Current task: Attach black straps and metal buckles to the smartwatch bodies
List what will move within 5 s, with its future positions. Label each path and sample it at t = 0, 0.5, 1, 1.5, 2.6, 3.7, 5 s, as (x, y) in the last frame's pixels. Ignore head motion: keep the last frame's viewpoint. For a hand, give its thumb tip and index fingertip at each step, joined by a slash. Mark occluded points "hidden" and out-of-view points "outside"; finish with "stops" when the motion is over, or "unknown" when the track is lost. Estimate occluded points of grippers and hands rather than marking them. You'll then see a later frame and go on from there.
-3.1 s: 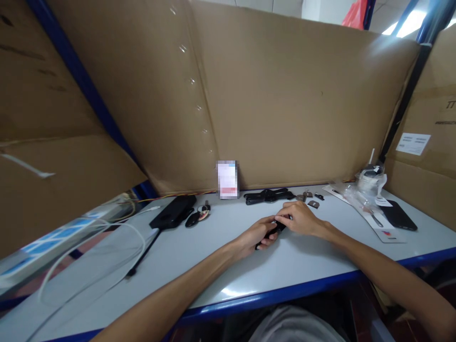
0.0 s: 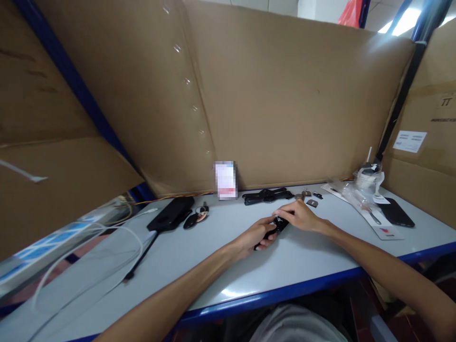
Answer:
black smartwatch with strap: (279, 225) (280, 225) (280, 226) (278, 228) (286, 227) (328, 195) hidden
black smartwatch with strap: (268, 199) (268, 199) (268, 199) (268, 199) (268, 199) (268, 199) (263, 207)
left hand: (279, 227)/(282, 224) (279, 228)/(283, 225) (280, 227)/(282, 225) (281, 231)/(282, 228) (285, 230)/(287, 222) (260, 213)/(261, 199) (255, 215)/(259, 210)

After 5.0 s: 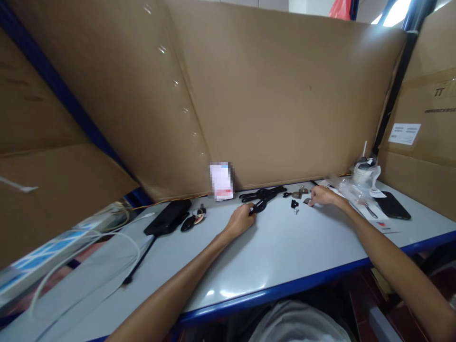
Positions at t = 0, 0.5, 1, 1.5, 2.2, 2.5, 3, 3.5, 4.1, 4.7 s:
black smartwatch with strap: (260, 206) (263, 207) (266, 204) (268, 207) (272, 209) (270, 207) (266, 207) stops
square metal buckle plate: (307, 201) (307, 200) (295, 192) (280, 213) (274, 214) (272, 214) (280, 219) (272, 210) (272, 211) (268, 210)
left hand: (253, 214)/(256, 209) (257, 213)/(257, 214) (266, 207)/(266, 214) (271, 209)/(267, 215) (273, 215)/(272, 223) (274, 213)/(270, 222) (270, 208)/(269, 217) (272, 207)/(270, 218) (276, 213)/(270, 219) (273, 211)/(272, 221)
right hand: (309, 206)/(313, 203) (309, 206)/(311, 200) (294, 195)/(301, 193) (276, 217)/(283, 212) (273, 215)/(281, 214) (271, 215)/(277, 217) (279, 218)/(280, 215) (276, 206)/(281, 210) (274, 212)/(282, 213) (270, 209)/(279, 214)

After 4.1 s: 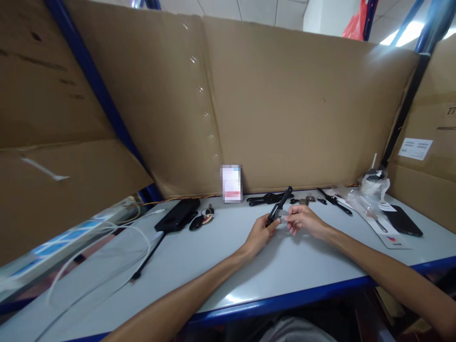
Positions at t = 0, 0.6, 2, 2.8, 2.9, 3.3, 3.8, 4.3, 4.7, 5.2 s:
right hand: (282, 219)/(290, 219) (279, 215)/(287, 220) (281, 211)/(286, 219) (281, 211)/(285, 218) (281, 211)/(285, 218) (279, 212)/(283, 218) (323, 188)/(319, 191) (320, 200)/(316, 199) stops

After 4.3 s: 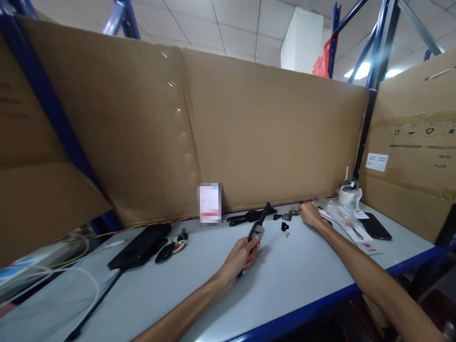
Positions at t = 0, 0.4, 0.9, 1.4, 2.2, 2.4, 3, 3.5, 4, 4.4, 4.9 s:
black smartwatch with strap: (256, 232) (256, 232) (256, 233) (255, 232) (255, 233) (254, 232) (257, 234) (257, 238) (259, 247) (260, 242) (255, 233)
small black clip piece: (284, 226) (284, 226) (284, 226) (284, 226) (284, 226) (284, 226) (286, 227) (284, 212) (266, 243) (264, 236) (260, 236)
left hand: (264, 234)/(257, 247) (263, 234)/(256, 247) (264, 235)/(257, 248) (263, 233)/(257, 246) (263, 233)/(257, 247) (263, 234)/(256, 248) (263, 237)/(257, 249) (263, 243)/(258, 251) (267, 250)/(260, 259) (267, 247)/(259, 256) (265, 238)/(256, 251)
right hand: (303, 212)/(299, 212) (306, 213)/(301, 212) (303, 212)/(299, 210) (300, 207)/(296, 206) (292, 220)/(291, 224) (298, 211)/(297, 214) (290, 227)/(285, 227) (285, 211)/(285, 211) (262, 238)/(261, 240) (260, 237)/(261, 234) (261, 234)/(269, 244)

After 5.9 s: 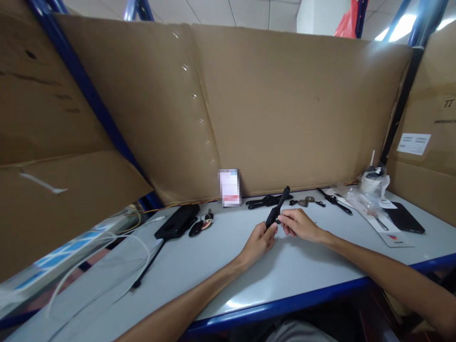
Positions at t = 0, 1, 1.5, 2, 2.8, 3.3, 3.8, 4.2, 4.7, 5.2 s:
black smartwatch with strap: (272, 218) (274, 217) (274, 218) (275, 218) (275, 217) (276, 218) (276, 219) (275, 220) (275, 226) (276, 226)
small silver screw: (312, 221) (312, 221) (312, 221) (312, 221) (300, 213) (290, 207) hidden hidden hidden hidden
right hand: (276, 216)/(284, 228) (316, 220)/(319, 221) unknown

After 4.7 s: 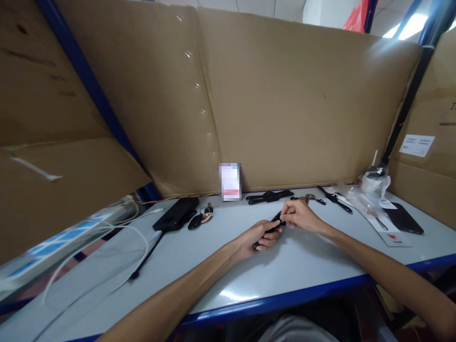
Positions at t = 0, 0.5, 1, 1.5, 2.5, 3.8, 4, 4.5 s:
left hand: (283, 223)/(279, 231) (281, 225)/(277, 230) (281, 232)/(276, 234) stops
right hand: (281, 217)/(283, 218) (283, 215)/(282, 218) (280, 220)/(287, 226) (286, 221)/(281, 217) (284, 223)/(285, 221) (286, 221)/(283, 220) (287, 225)/(282, 223) (281, 219)/(292, 228)

